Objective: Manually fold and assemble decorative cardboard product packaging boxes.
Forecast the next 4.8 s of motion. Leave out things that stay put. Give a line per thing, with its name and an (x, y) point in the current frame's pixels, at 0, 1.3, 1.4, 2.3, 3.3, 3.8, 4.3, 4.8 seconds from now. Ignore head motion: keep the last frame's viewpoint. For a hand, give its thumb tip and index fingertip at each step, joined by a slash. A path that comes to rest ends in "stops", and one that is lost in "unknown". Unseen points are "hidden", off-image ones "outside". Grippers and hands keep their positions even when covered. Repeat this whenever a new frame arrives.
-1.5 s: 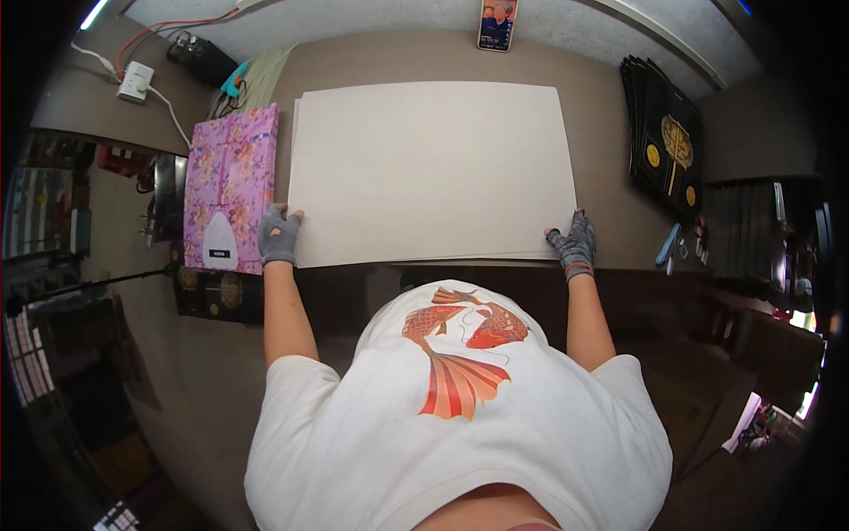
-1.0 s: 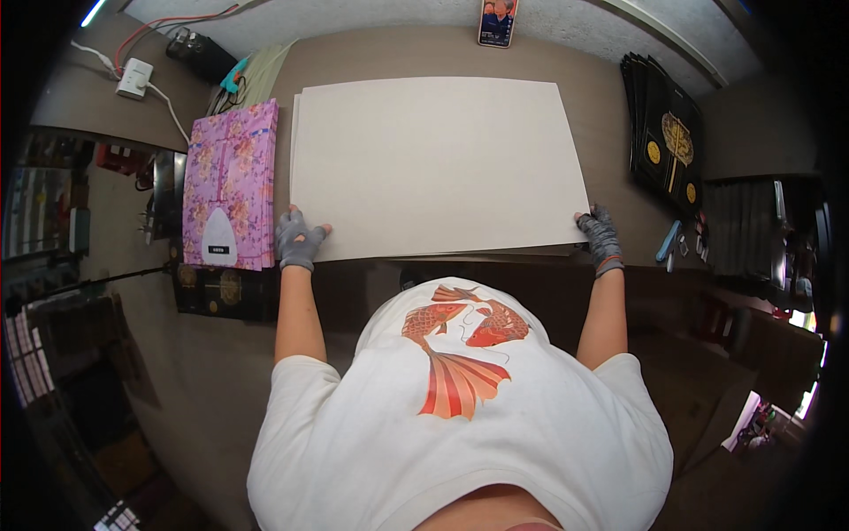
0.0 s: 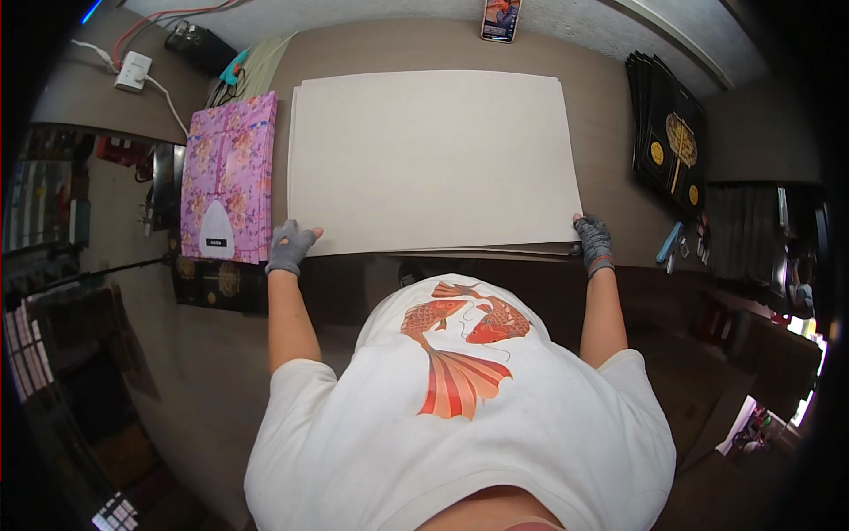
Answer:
black and gold printed cardboard sheet with white back: (432, 157) (435, 158) (434, 158) (430, 159) (453, 160) stops
left hand: (321, 236)/(295, 225) (297, 219)/(286, 216) (297, 218)/(289, 216) (296, 197)/(290, 193) (429, 205)/(418, 148) (416, 222)/(416, 151) (414, 223)/(420, 153) unknown
right hand: (571, 215)/(575, 218) (564, 232)/(583, 218) (564, 231)/(579, 221) (578, 222)/(578, 219) (563, 225)/(574, 212) (565, 220)/(578, 207) (568, 221)/(579, 209) (491, 217)/(500, 181)

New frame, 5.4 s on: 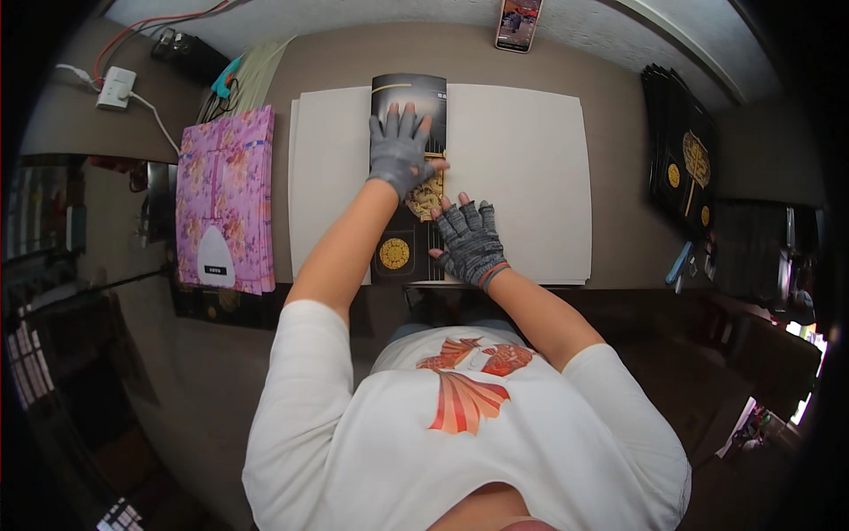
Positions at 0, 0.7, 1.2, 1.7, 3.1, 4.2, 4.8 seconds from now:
left hand: (439, 171)/(425, 120) (432, 139)/(408, 98) (434, 138)/(411, 96) (428, 142)/(408, 98) (413, 282)/(391, 237) (419, 147)/(412, 100) (389, 307)/(382, 263)

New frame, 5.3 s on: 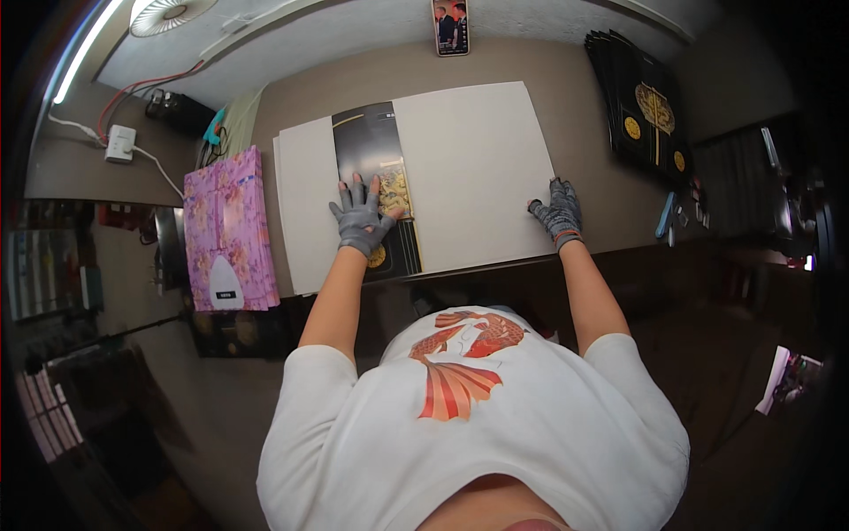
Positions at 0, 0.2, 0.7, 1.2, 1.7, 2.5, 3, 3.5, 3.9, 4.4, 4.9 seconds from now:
black and gold printed cardboard sheet with white back: (435, 179) (429, 180) (429, 188) (408, 193) (411, 195) hidden hidden (407, 189) stops
right hand: (531, 204)/(555, 180) (535, 202)/(553, 179) (535, 164)/(532, 134) (421, 212)/(420, 182) (417, 211)/(416, 178) unknown

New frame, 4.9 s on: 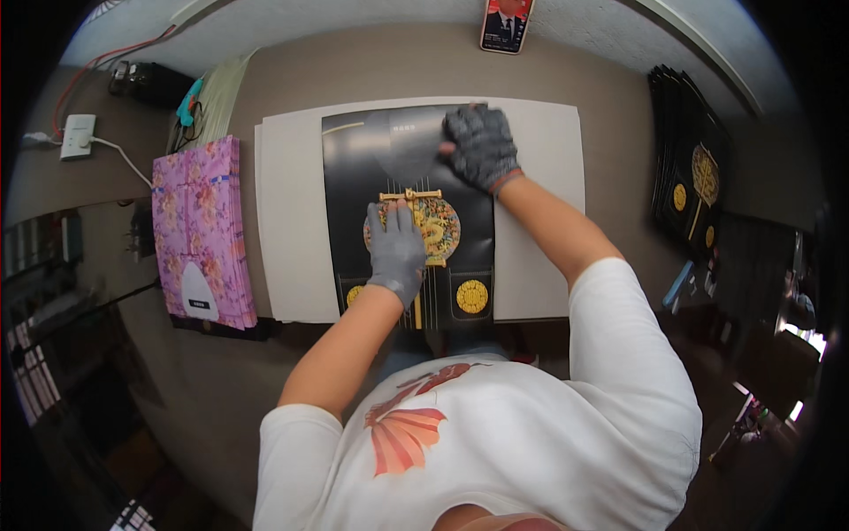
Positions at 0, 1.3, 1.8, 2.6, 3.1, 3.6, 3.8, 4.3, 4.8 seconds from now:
left hand: (409, 257)/(407, 223) (386, 198)/(375, 142) (362, 103)/(342, 66) (397, 311)/(371, 264) (423, 283)/(400, 220) unknown
right hand: (442, 146)/(448, 116) (410, 242)/(414, 217) (405, 251)/(410, 225) (411, 233)/(415, 208) (462, 150)/(464, 124) (446, 101)/(448, 81) (449, 200)/(450, 173) (478, 330)/(480, 310) (501, 289)/(503, 289)

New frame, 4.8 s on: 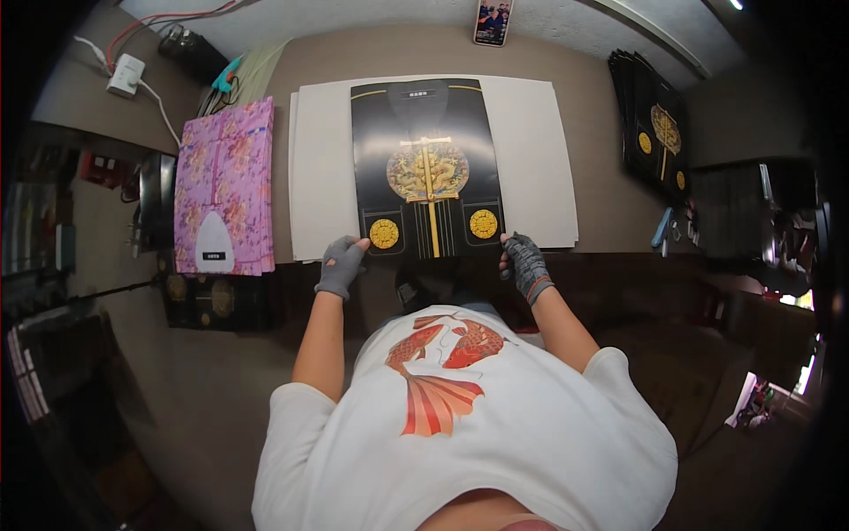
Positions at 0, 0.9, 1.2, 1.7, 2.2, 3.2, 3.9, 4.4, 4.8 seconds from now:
black and gold printed cardboard sheet with white back: (426, 165) (438, 152) (441, 150) (439, 153) (437, 154) stops
left hand: (367, 240)/(363, 245) (378, 235)/(374, 222) (380, 230)/(377, 217) (375, 219)/(373, 223) (381, 208)/(361, 215) (374, 200)/(371, 203) stops
right hand: (506, 233)/(508, 237) (508, 222)/(514, 217) (512, 224)/(517, 218) (512, 222)/(515, 218) (511, 217)/(509, 218) stops

